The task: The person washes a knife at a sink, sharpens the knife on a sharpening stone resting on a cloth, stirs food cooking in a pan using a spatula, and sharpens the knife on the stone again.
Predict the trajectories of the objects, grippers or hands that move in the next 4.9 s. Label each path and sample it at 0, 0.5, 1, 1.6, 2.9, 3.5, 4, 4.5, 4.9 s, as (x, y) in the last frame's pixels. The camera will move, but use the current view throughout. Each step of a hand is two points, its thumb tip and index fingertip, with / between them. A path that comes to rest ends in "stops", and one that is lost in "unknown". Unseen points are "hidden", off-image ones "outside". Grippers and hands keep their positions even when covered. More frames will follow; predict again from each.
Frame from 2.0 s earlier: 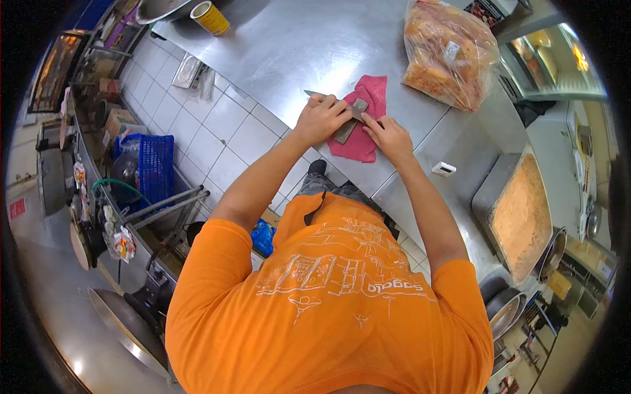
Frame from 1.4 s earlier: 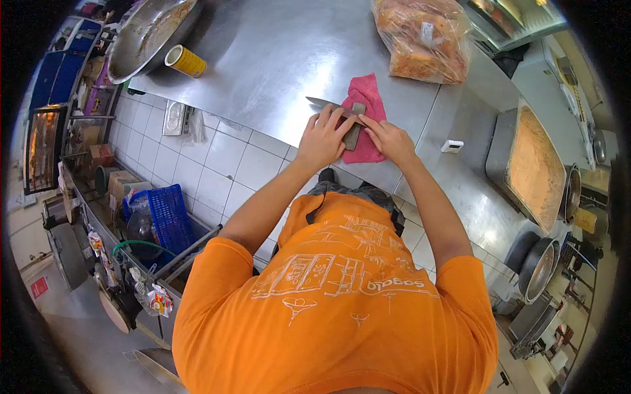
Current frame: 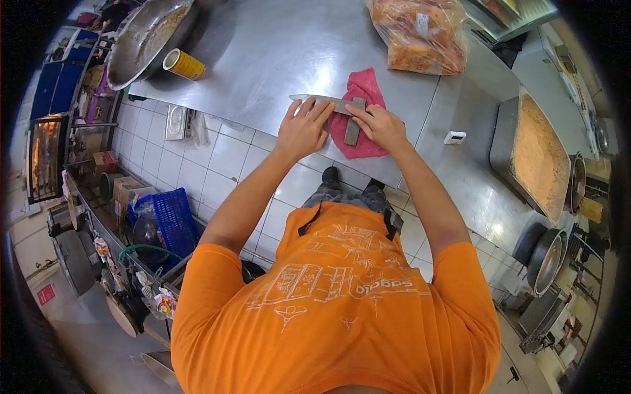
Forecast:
chef's knife with dark handle: (336, 105) (349, 120) (408, 181) (346, 104) (375, 154) (346, 106) (335, 108) (368, 142) (391, 186)
left hand: (323, 128)/(333, 104) (338, 146)/(345, 121) (387, 201)/(403, 179) (331, 128)/(340, 104) (357, 175)/(369, 152) (328, 133)/(341, 109) (318, 135)/(328, 107) (346, 168)/(361, 140) (367, 204)/(389, 183)
right hand: (355, 119)/(347, 107) (367, 135)/(360, 120) (422, 201)/(420, 186) (361, 120)/(356, 106) (389, 173)/(386, 158) (362, 124)/(357, 111) (351, 123)/(346, 110) (378, 160)/(377, 145) (405, 209)/(407, 194)

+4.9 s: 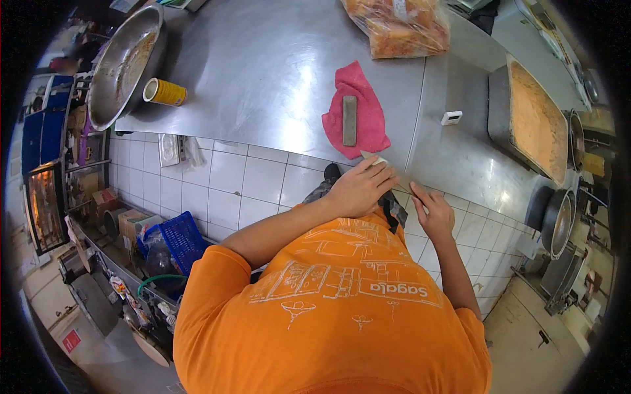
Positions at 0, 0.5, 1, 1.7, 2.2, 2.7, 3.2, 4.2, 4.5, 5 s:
chef's knife with dark handle: (397, 179) (333, 106) (358, 128) (365, 117) (336, 108) (331, 108) (352, 140) (330, 110) (337, 127) (396, 178)
left hand: (376, 201)/(395, 178) (311, 138)/(318, 108) (338, 161)/(346, 128) (345, 146)/(358, 117) (314, 136)/(322, 108) (309, 137)/(317, 108) (328, 173)/(340, 141) (309, 135)/(320, 110) (314, 152)/(327, 127) (370, 201)/(390, 176)
right hand: (415, 199)/(414, 184) (348, 121)/(342, 108) (371, 145)/(368, 130) (382, 139)/(379, 124) (352, 124)/(348, 110) (347, 124)/(342, 111) (369, 158)/(365, 144) (349, 127)/(344, 112) (357, 142)/(352, 127) (413, 200)/(412, 186)

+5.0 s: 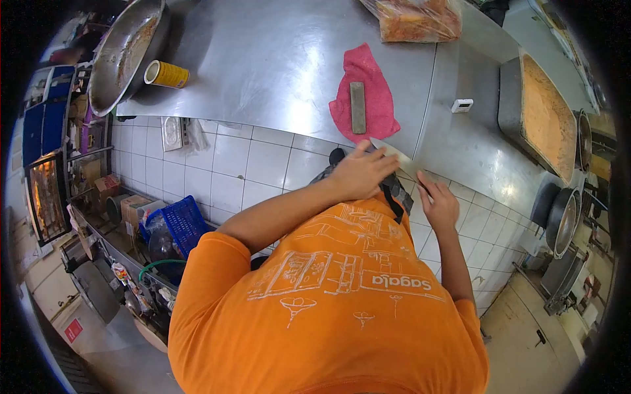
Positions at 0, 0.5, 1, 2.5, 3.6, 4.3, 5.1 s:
chef's knife with dark handle: (405, 164) (341, 94) (356, 114) (354, 114) (419, 112) (415, 104) (414, 95)
grey sharpening stone: (358, 108) (358, 108) (358, 108) (358, 108) (358, 108) (358, 108) (325, 85)
pink cloth: (364, 98) (364, 98) (364, 98) (364, 98) (364, 98) (368, 98) (340, 90)
left hand: (377, 186)/(399, 161) (316, 121)/(330, 94) (333, 138)/(345, 113) (335, 131)/(344, 113) (328, 152)/(326, 149) (365, 136)/(336, 113) (304, 99)/(290, 86)
right hand: (422, 187)/(421, 172) (360, 112)/(355, 96) (374, 131)/(371, 116) (372, 132)/(370, 117) (427, 133)/(414, 127) (426, 115)/(417, 113) (426, 106)/(419, 108)

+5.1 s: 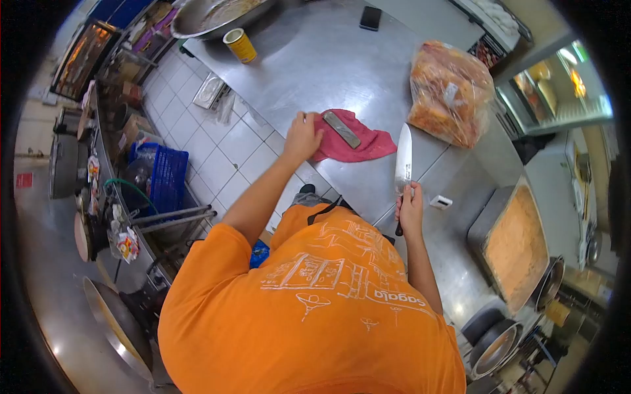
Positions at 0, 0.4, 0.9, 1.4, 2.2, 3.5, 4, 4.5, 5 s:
chef's knife with dark handle: (403, 172) (353, 120) (343, 119) (420, 165) (381, 153) (404, 152) (357, 147) (354, 142) (354, 142)
grey sharpening stone: (342, 129) (341, 129) (341, 129) (351, 133) (366, 148) stops
pink cloth: (350, 139) (338, 139) (338, 139) (360, 142) (368, 151) stops
left hand: (321, 130)/(317, 115) (295, 149)/(294, 141) (290, 134)/(285, 122) (353, 137)/(345, 111) (361, 199)/(361, 173) (355, 188)/(365, 175) (330, 161)/(352, 149) (347, 171)/(360, 153) (346, 171)/(359, 152)
right hand: (407, 185)/(402, 184) (363, 131)/(366, 129) (356, 123)/(358, 120) (425, 176)/(419, 183) (382, 161)/(378, 163) (397, 170)/(397, 170) (366, 157)/(370, 152) stops

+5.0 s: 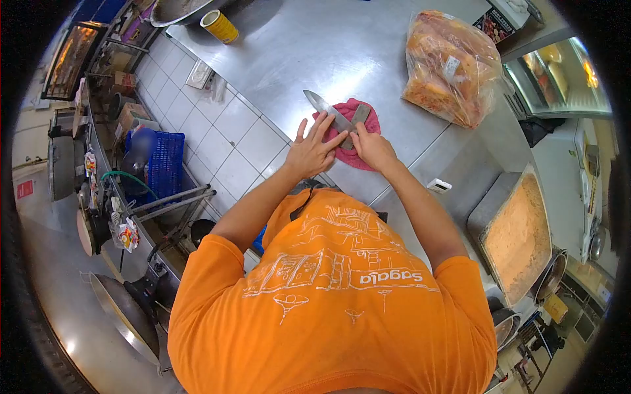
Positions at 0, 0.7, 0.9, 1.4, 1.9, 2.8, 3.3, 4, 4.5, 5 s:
chef's knife with dark handle: (342, 121) (358, 119) (374, 93) (381, 103) (343, 123) (386, 136) (424, 126) (349, 121) (382, 144) (436, 143)
pink cloth: (353, 133) (356, 143) (351, 139) (344, 145) (352, 140) stops
left hand: (333, 153)/(347, 132) (348, 155)/(361, 133) (364, 184)/(379, 173) (335, 186)/(343, 181) (339, 157)/(351, 138) (380, 170)/(395, 150) (413, 164)/(432, 141) (343, 143)/(350, 118) (368, 167)/(381, 140) (415, 163)/(432, 137)
right hand: (352, 136)/(360, 132) (370, 134)/(373, 131) (383, 105)/(383, 106) (385, 119)/(389, 117) (356, 131)/(363, 128) (399, 144)/(405, 142) (429, 137)/(432, 134) (363, 130)/(369, 127) (394, 152)/(398, 149) (441, 147)/(445, 144)

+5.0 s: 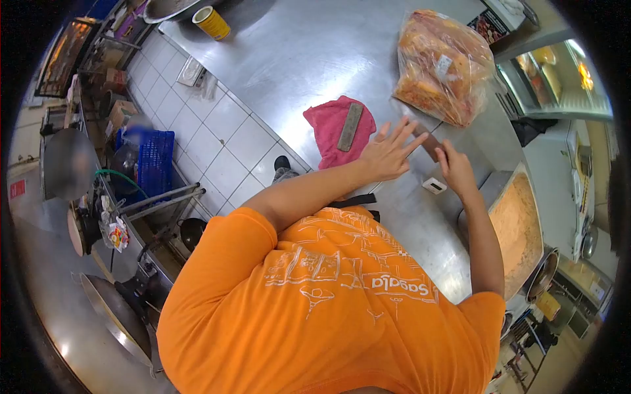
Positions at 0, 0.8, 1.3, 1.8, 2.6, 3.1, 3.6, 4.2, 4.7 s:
chef's knife with dark handle: (427, 141) (343, 127) (389, 148) (352, 110) (368, 139) (388, 154) (383, 130) (374, 142) (421, 159)
left hand: (405, 161)/(423, 135) (332, 152)/(343, 123) (374, 170)/(387, 144) (333, 136)/(348, 110) (357, 163)/(365, 135) (376, 175)/(389, 151) (370, 157)/(380, 129) (362, 165)/(372, 140) (402, 177)/(419, 156)
right hand: (431, 145)/(436, 142) (356, 135)/(365, 131) (401, 157)/(408, 154) (362, 121)/(373, 117) (378, 146)/(387, 141) (399, 163)/(407, 160) (393, 144)/(403, 139) (384, 151)/(393, 147) (423, 167)/(434, 165)

